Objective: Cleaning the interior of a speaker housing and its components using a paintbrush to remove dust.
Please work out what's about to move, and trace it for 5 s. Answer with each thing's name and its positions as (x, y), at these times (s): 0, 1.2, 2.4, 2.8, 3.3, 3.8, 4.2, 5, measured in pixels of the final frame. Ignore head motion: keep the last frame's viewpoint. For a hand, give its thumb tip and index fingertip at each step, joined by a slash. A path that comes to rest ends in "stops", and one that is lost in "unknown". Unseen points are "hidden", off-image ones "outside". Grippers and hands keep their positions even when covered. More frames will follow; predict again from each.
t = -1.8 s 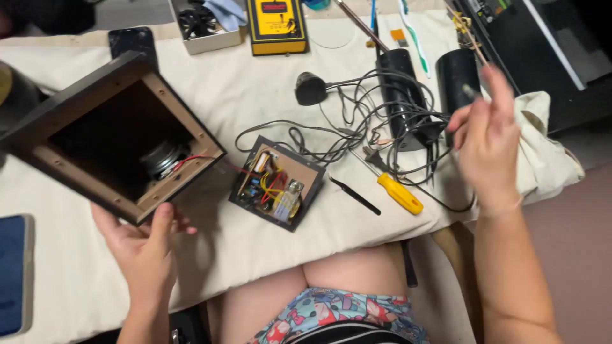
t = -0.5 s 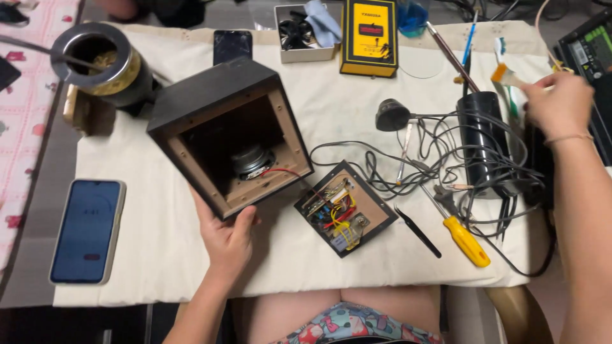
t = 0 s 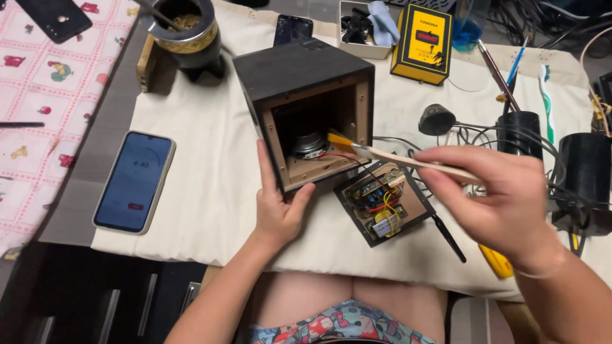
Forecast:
black wooden speaker housing: (306, 113) (302, 109) (298, 103) (301, 104) (301, 104) (300, 103) (300, 102) (297, 107)
flat wooden paintbrush with orange bristles: (402, 160) hidden hidden (290, 116) (297, 122) (355, 108) (354, 114) (346, 155)
left hand: (309, 186)/(258, 146) (305, 187)/(257, 147) (291, 170)/(248, 127) (291, 170)/(246, 126) (292, 171)/(247, 128) (295, 170)/(250, 127) stops
right hand: (427, 169)/(422, 159) (335, 130)/(331, 131) (313, 114)/(310, 114) (292, 124)/(294, 124) (300, 127)/(293, 123) (378, 128)/(364, 115) (355, 142)/(350, 117) (374, 163)/(354, 156)

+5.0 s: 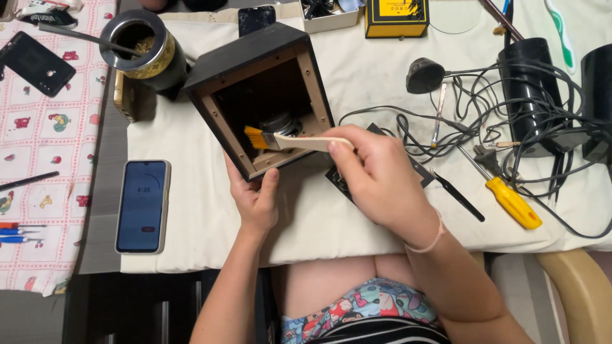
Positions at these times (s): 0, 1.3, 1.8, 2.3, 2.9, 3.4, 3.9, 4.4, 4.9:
black wooden speaker housing: (260, 100) (265, 98) (274, 100) (273, 102) (277, 102) (277, 101) (274, 102) (277, 103) (272, 100)
flat wooden paintbrush with orange bristles: (298, 142) (270, 114) hidden hidden (302, 111) (291, 108) (265, 142) (260, 151) (262, 153)
left hand: (272, 161)/(223, 128) (275, 164)/(220, 130) (283, 177)/(232, 145) (283, 180)/(233, 147) (288, 182)/(237, 153) (287, 181)/(235, 150) (283, 180)/(228, 145) (287, 182)/(234, 148) (283, 176)/(227, 142)
right hand: (338, 143)/(318, 139) (290, 129)/(268, 116) (321, 128)/(313, 130) (295, 132)/(318, 136) (310, 113)/(330, 125) (309, 115)/(318, 114) (265, 145)/(275, 152) (258, 151)/(253, 155) (270, 153)/(256, 151)

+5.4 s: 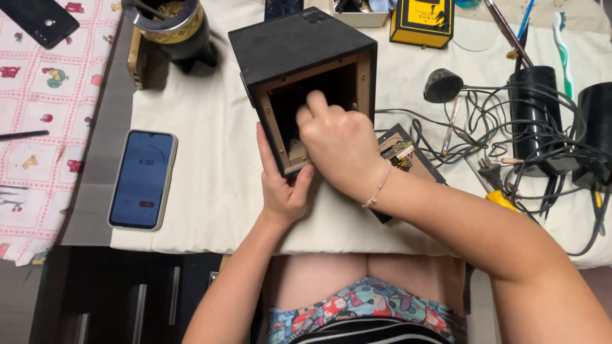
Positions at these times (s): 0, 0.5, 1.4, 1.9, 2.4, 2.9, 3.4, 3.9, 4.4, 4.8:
black wooden speaker housing: (304, 88) (302, 89) (304, 88) (303, 88) (301, 87) (286, 85) (276, 83) (276, 84) (275, 79) (301, 85)
flat wooden paintbrush with orange bristles: (310, 120) (330, 99) (365, 110) (360, 105) (348, 105) (334, 88) (351, 88) (367, 83) (355, 72) (364, 65)
left hand: (305, 167)/(254, 127) (306, 164)/(252, 123) (308, 162)/(257, 124) (307, 164)/(257, 127) (301, 161)/(254, 123) (295, 159)/(268, 125) (288, 167)/(261, 137) (290, 169)/(263, 141) (292, 163)/(261, 132) (300, 160)/(265, 120)
right hand: (313, 123)/(313, 125) (350, 106)/(335, 95) (377, 159)/(381, 126) (379, 148)/(377, 119) (366, 144)/(359, 121) (354, 112)/(349, 98) (367, 116)/(358, 96) (382, 117)/(381, 96) (366, 76)/(357, 73) (403, 39)/(385, 59)

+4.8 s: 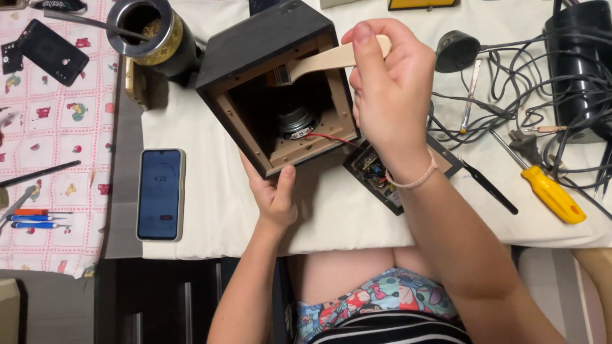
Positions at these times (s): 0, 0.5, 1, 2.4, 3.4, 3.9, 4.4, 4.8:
black wooden speaker housing: (277, 88) (267, 84) (279, 84) (290, 90) (277, 83) (276, 85) (282, 84) (288, 85)
flat wooden paintbrush with orange bristles: (325, 61) (299, 74) (276, 125) (316, 119) (267, 110) (270, 90) hidden hidden
left hand: (287, 166)/(248, 129) (288, 162)/(250, 127) (288, 163)/(251, 125) (305, 169)/(251, 133) (278, 159)/(227, 121) (278, 159)/(232, 122) (283, 161)/(237, 123) (286, 163)/(238, 122)
right hand: (360, 25)/(351, 48) (311, 66)/(300, 65) (300, 150)/(285, 123) (329, 122)/(320, 108) (270, 107)/(284, 108) (264, 82)/(296, 94) (293, 89)/(298, 97) (303, 78)/(308, 100)

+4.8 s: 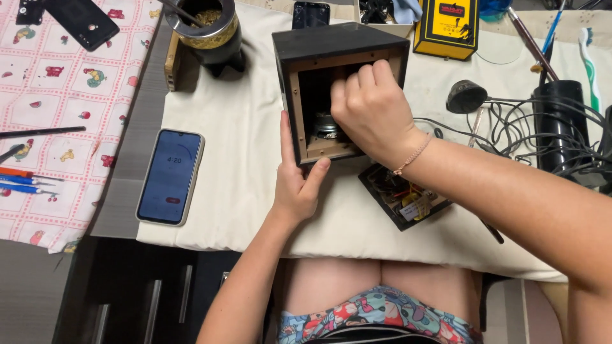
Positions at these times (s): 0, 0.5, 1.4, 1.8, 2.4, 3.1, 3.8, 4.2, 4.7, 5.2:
flat wooden paintbrush with orange bristles: hidden hidden (322, 111) (314, 115) (327, 133) (345, 129) (361, 126) (361, 133) (369, 112) (351, 128)
left hand: (324, 159)/(283, 114) (324, 159)/(282, 115) (329, 161)/(286, 118) (329, 170)/(284, 126) (329, 176)/(287, 134) (332, 171)/(290, 130) (337, 176)/(294, 138) stops
right hand: (358, 85)/(356, 106) (359, 102)/(363, 112) (328, 106)/(343, 114) (317, 118)/(325, 124) (329, 130)/(326, 136) (354, 115)/(355, 126) (364, 119)/(388, 139) (379, 121)/(403, 142) (370, 120)/(356, 109) (347, 138)/(346, 124)

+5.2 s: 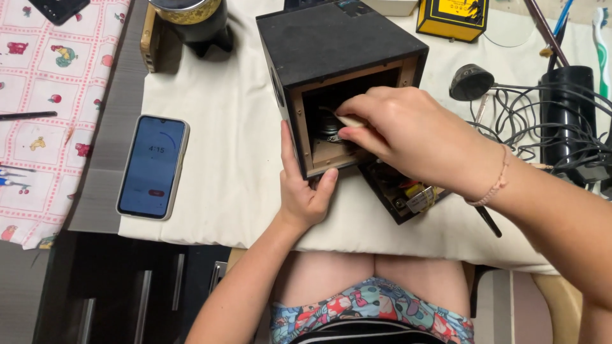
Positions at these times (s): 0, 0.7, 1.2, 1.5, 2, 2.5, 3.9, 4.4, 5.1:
flat wooden paintbrush with orange bristles: (346, 119) (366, 115) (355, 125) (323, 139) (370, 165) (351, 158) (462, 100) (455, 107) (429, 158)
right hand: (342, 132)/(341, 115) (373, 139)/(392, 128) (368, 148)/(367, 131) (346, 155)/(332, 143) (368, 169)/(357, 159) (340, 159)/(323, 151) (462, 94)/(447, 85) (460, 118)/(443, 101) (423, 169)/(413, 157)

